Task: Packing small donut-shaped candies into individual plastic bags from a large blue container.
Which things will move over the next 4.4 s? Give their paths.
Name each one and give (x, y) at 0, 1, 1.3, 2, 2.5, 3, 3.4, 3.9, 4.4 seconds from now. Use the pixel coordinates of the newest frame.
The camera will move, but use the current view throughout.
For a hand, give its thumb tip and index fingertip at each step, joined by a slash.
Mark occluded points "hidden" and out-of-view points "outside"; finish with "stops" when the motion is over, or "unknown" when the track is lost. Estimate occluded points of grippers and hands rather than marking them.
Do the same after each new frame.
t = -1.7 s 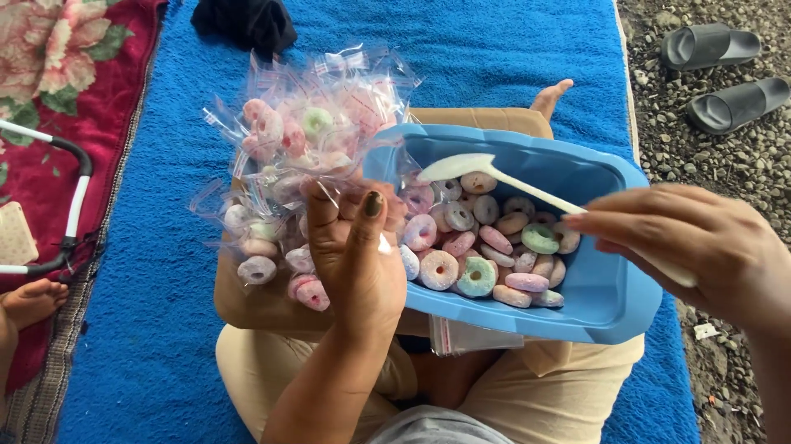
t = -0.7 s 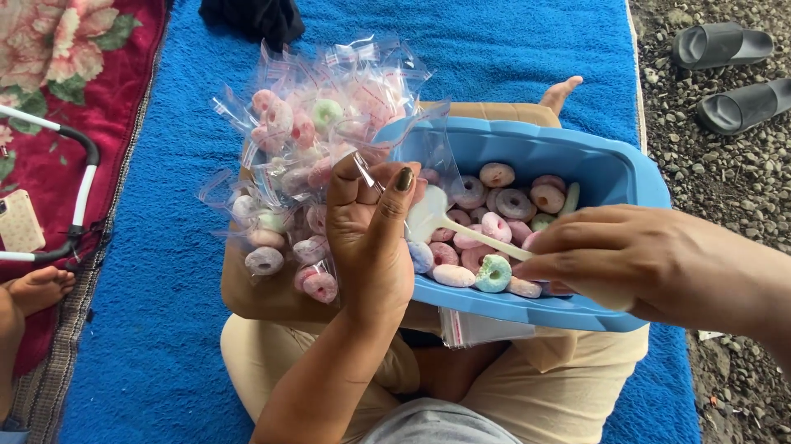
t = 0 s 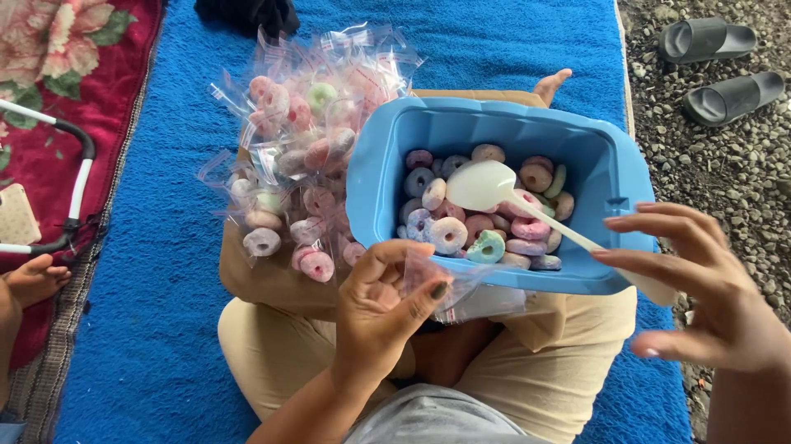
white plastic spoon: (544, 218) (547, 230) (547, 230) (547, 230) (547, 230) (547, 230) (553, 237) (609, 171) (577, 196)
small clear plastic bag: (442, 279) (469, 351) (453, 336) (406, 320) (394, 350) (379, 310) (408, 207) (379, 203) (386, 198)
left hand: (442, 295)/(429, 254) (434, 379)/(444, 314) (431, 354)/(444, 328) (397, 367)/(394, 277) (388, 347)/(385, 296) (327, 271)/(332, 233) (361, 154)/(369, 121) (322, 154)/(330, 118) (336, 155)/(342, 121)
right hand: (630, 361)/(605, 270) (487, 357)/(497, 348) (474, 350)/(474, 331) (476, 361)/(444, 306) (466, 373)/(412, 345) (592, 395)/(609, 349) (631, 313)/(643, 269) (764, 204)/(725, 192) (689, 206)/(660, 202)

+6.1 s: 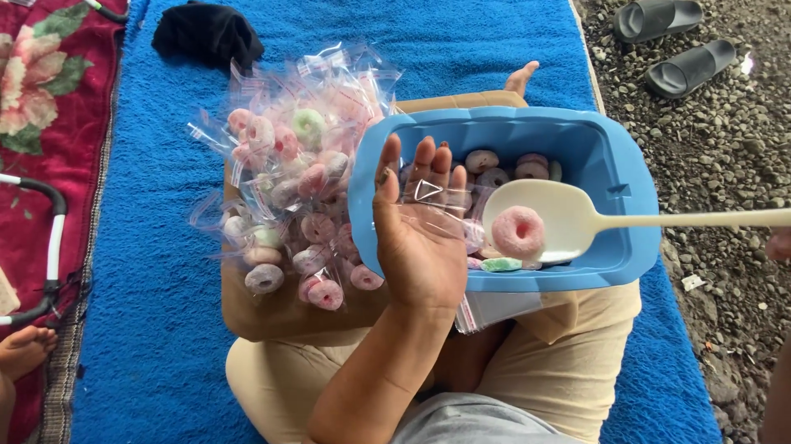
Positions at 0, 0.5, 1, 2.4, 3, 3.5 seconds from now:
white plastic spoon: hidden (602, 177) hidden (582, 158) (592, 161) (597, 169)
small clear plastic bag: (435, 210) (426, 192) (370, 194) (391, 185) stops
pink donut candy: hidden (463, 173) (376, 175) (388, 175) stops
left hand: (388, 179)/(392, 140) (387, 171)/(379, 137) (320, 174)/(312, 146) (336, 167)/(324, 134) stops

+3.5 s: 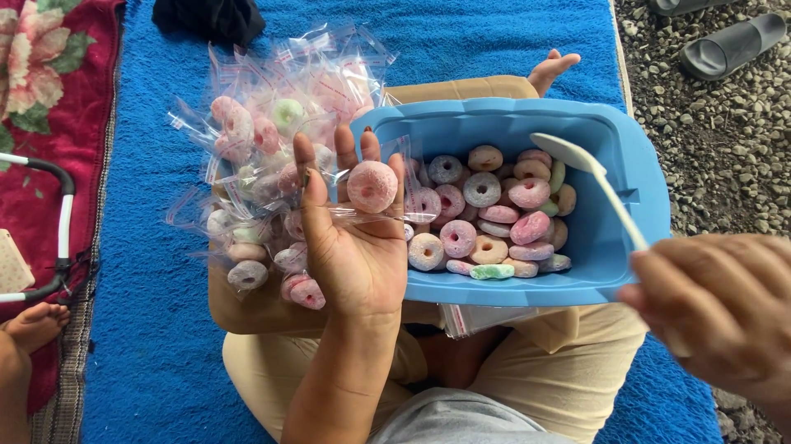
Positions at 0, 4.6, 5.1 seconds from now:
white plastic spoon: (608, 191) (614, 161) (629, 167)
small clear plastic bag: (377, 200) (435, 209) (431, 260)
pink donut candy: (372, 186) (409, 197) (405, 263)
green donut candy: hidden (466, 173) (466, 234)
left hand: (309, 182)/(297, 141) (388, 193)/(390, 141) (411, 300)/(397, 207)
right hand: (635, 284)/(655, 267) outside/(790, 128) unknown

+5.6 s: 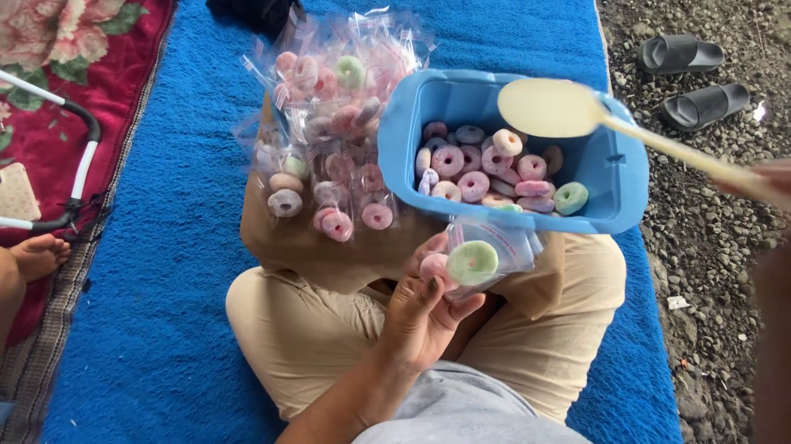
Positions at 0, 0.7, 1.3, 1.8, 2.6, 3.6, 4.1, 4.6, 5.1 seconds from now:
white plastic spoon: (630, 131) (579, 170) stops
small clear plastic bag: (463, 261) (462, 279) (435, 254) (404, 243) (380, 244) (356, 126) (362, 128) stops
pink donut candy: (436, 269) (438, 284) (412, 252) (381, 242) hidden hidden hidden hidden hidden
green donut candy: (472, 263) (468, 281) (446, 261) (405, 251) (383, 249) (362, 128) (369, 135) stops
left hand: (434, 279)/(442, 235) (438, 299)/(449, 265) (410, 265)/(421, 233) (378, 258)/(381, 222) (358, 241)/(359, 228) (337, 114)/(329, 93) (339, 113)/(327, 92) (458, 272)/(468, 251) (464, 265)/(470, 238)
right hand: (739, 193)/(722, 186) (512, 316)/(508, 279) (464, 265)/(451, 242) (423, 247)/(422, 229) (394, 252)/(391, 238) (504, 332)/(502, 316) (505, 331)/(500, 318) (497, 265)/(508, 248) (513, 249)/(518, 239)

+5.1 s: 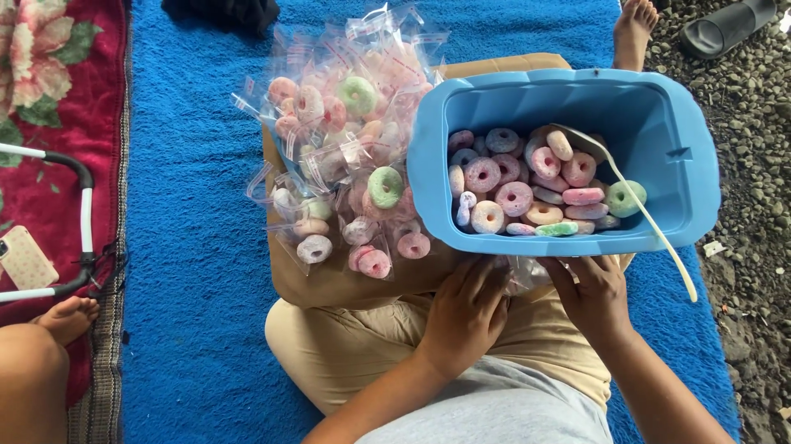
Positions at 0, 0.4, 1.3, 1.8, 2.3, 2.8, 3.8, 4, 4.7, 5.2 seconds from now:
small clear plastic bag: (524, 271) (529, 282) (365, 316) (399, 347) (529, 330) (555, 328) (538, 330) (559, 312) (559, 263) (537, 273)
left hand: (504, 297)/(508, 271) (527, 338)/(515, 290) (372, 319)/(364, 305) (411, 353)/(406, 333) (532, 339)/(536, 312) (529, 336)/(547, 319) (520, 346)/(534, 328) (538, 348)/(526, 281) (536, 234)/(530, 182) (491, 214)/(508, 186)
right hand: (546, 263)/(552, 253) (552, 299)/(554, 292) (428, 373)/(416, 364) (464, 407)/(452, 392) (531, 373)/(551, 294) (587, 326)/(591, 327) (575, 337)/(561, 328) (608, 332)/(606, 328) (561, 290)/(536, 286) (555, 292)/(528, 284)

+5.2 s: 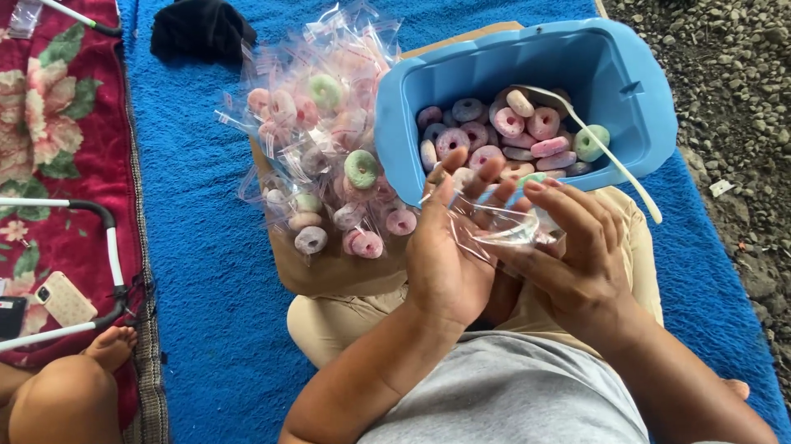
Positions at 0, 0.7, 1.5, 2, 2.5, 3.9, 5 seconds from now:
white plastic spoon: (592, 137) (592, 137) (631, 109) (637, 116) (623, 119) (621, 117) (627, 129)
small clear plastic bag: (494, 226) (442, 129) (442, 134) (443, 136) (442, 135) (438, 133) (436, 130)
left hand: (442, 178)/(456, 150) (395, 103)/(406, 81) (393, 105)/(405, 82) (390, 105)/(404, 82) (391, 104)/(406, 80) (388, 100)/(402, 74) (384, 101)/(398, 74)
right hand: (516, 241)/(488, 237) (607, 203)/(632, 154) (689, 121)/(679, 120) (727, 144)/(702, 137) (703, 108)/(678, 118) (737, 89)/(681, 110) (748, 102)/(695, 122)

